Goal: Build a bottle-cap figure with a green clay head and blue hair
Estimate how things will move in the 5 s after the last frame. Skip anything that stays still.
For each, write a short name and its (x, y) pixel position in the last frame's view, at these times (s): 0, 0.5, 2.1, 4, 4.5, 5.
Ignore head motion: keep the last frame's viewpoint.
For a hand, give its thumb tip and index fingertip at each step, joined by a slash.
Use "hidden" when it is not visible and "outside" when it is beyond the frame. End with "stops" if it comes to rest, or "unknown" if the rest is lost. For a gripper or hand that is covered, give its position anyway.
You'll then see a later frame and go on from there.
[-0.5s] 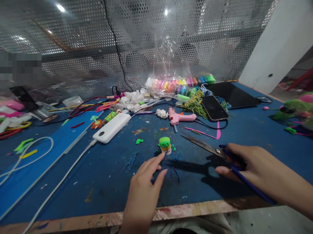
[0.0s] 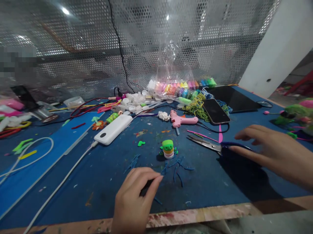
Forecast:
large scissors with dark blue handles: (227, 151) (224, 142) stops
pink hot glue gun: (179, 120) (176, 119) (191, 137) hidden (196, 121) (197, 121)
bottle-cap figure with green clay head: (168, 149) (168, 149) (161, 152) (164, 152) stops
left hand: (159, 178)/(162, 181) (153, 173)/(154, 158) (159, 148)/(158, 148) (146, 132)/(146, 136) (135, 135)/(136, 138) (135, 140)/(140, 141)
right hand: (231, 147)/(233, 144) (181, 123)/(181, 119) (188, 150)/(186, 147) unknown

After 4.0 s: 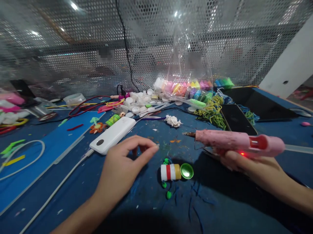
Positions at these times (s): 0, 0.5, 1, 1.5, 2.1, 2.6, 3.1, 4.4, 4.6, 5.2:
pink hot glue gun: hidden (239, 143) (241, 143) (237, 144) (245, 139) (244, 146) (270, 127) (252, 155) (255, 158) (256, 160)
bottle-cap figure with green clay head: (175, 172) (175, 172) (175, 172) (175, 172) (175, 172) (175, 172) (175, 170) (165, 157) stops
left hand: (155, 147)/(154, 151) (139, 143)/(141, 147) (139, 149)/(144, 150) (138, 143)/(144, 135) (149, 151)/(134, 163) (169, 150)/(167, 157) (179, 177)/(176, 167) (168, 152)/(175, 157) (169, 152)/(176, 156) (166, 151)/(174, 154)

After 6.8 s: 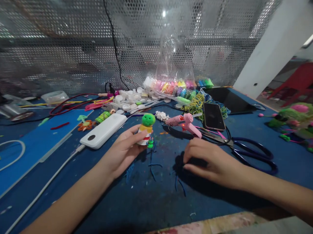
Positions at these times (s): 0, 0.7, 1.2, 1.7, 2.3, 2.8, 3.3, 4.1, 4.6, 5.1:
bottle-cap figure with green clay head: (146, 129) (158, 141) (160, 147) (158, 144) (159, 145) (161, 145) (136, 123) (165, 149) (173, 159) (172, 158)
short blue yarn piece: (181, 165) (194, 136) (180, 129) (176, 135) (176, 139) (179, 142) (179, 143) (180, 143) (189, 156) (187, 155)
short blue yarn piece: hidden hidden hidden hidden hidden hidden hidden (192, 143) (191, 153) (188, 151)
left hand: (149, 132)/(150, 127) (161, 144)/(159, 136) (163, 154)/(156, 136) (162, 153)/(151, 135) (162, 153)/(153, 135) (163, 154)/(155, 136) (133, 124)/(135, 121) (169, 154)/(162, 141) (177, 165)/(169, 149) (176, 165)/(169, 148)
right hand: (188, 165)/(187, 165) (196, 137)/(196, 137) (178, 121)/(185, 131) (178, 130)/(182, 140) (176, 138)/(179, 141) (175, 133)/(179, 133) (200, 165)/(203, 175) (195, 143)/(190, 136) (200, 155)/(191, 156) (199, 153)/(189, 155)

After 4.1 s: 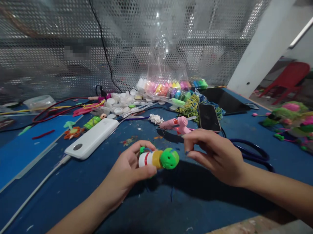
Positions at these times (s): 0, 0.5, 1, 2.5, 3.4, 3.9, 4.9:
bottle-cap figure with green clay head: (157, 159) (165, 171) (165, 170) (162, 164) (162, 164) (148, 147) (154, 152)
short blue yarn piece: (174, 152) (183, 167) (182, 166) hidden hidden hidden hidden
short blue yarn piece: (186, 153) (184, 165) (181, 164) (177, 155) hidden hidden hidden
short blue yarn piece: hidden hidden hidden (185, 150) (182, 154) (160, 135) (168, 140)
left hand: (161, 166)/(154, 149) (170, 180)/(162, 159) (169, 180)/(163, 158) (165, 166)/(158, 144) (166, 167)/(156, 144) (151, 150)/(144, 139) (157, 155)/(147, 144)
right hand: (189, 153)/(183, 145) (195, 168)/(184, 169) (193, 166)/(183, 169) (189, 150)/(190, 143) (199, 155)/(194, 140) (187, 159)/(185, 161) (185, 146)/(184, 149)

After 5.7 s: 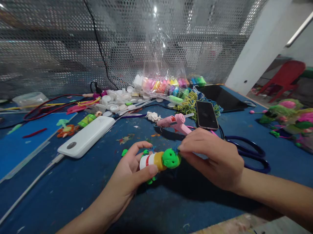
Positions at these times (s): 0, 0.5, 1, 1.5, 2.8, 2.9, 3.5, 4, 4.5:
bottle-cap figure with green clay head: (158, 161) (155, 157) (137, 139) (154, 153) (159, 159) (159, 159) (158, 160) (154, 156) (146, 148)
short blue yarn piece: (177, 151) (170, 147) hidden hidden hidden hidden hidden hidden hidden
short blue yarn piece: hidden hidden (173, 171) (179, 145) (178, 153) (176, 151) (175, 151) (167, 146) (158, 135)
left hand: (161, 164)/(152, 147) (156, 160)/(150, 145) (133, 138)/(137, 134) (157, 155)/(148, 143) (165, 168)/(149, 147) (164, 166)/(149, 145) (163, 170)/(149, 146) (158, 163)/(148, 142) (149, 155)/(139, 141)
right hand: (183, 152)/(178, 155) (198, 140)/(196, 133) (176, 174)/(179, 176) (184, 146)/(184, 149) (178, 157)/(183, 147) (184, 145)/(188, 140) (181, 157)/(184, 147) (183, 141)/(187, 145) (176, 161)/(165, 141)

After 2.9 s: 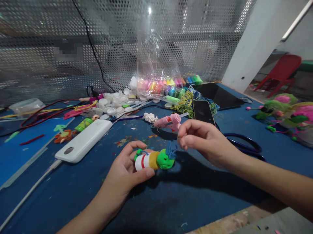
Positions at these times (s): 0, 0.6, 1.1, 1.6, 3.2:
bottle-cap figure with green clay head: (154, 161) (153, 161) (148, 158) (142, 150) (126, 141)
short blue yarn piece: (171, 152) (170, 152) (161, 148) (154, 137) hidden
left hand: (159, 168)/(145, 147) (158, 171)/(144, 148) (152, 165)/(143, 144) (144, 157)/(135, 143) (133, 143)/(125, 135)
right hand: (177, 146)/(182, 141) (174, 158)/(177, 148) (176, 142)/(181, 145) (171, 162)/(158, 142) unknown

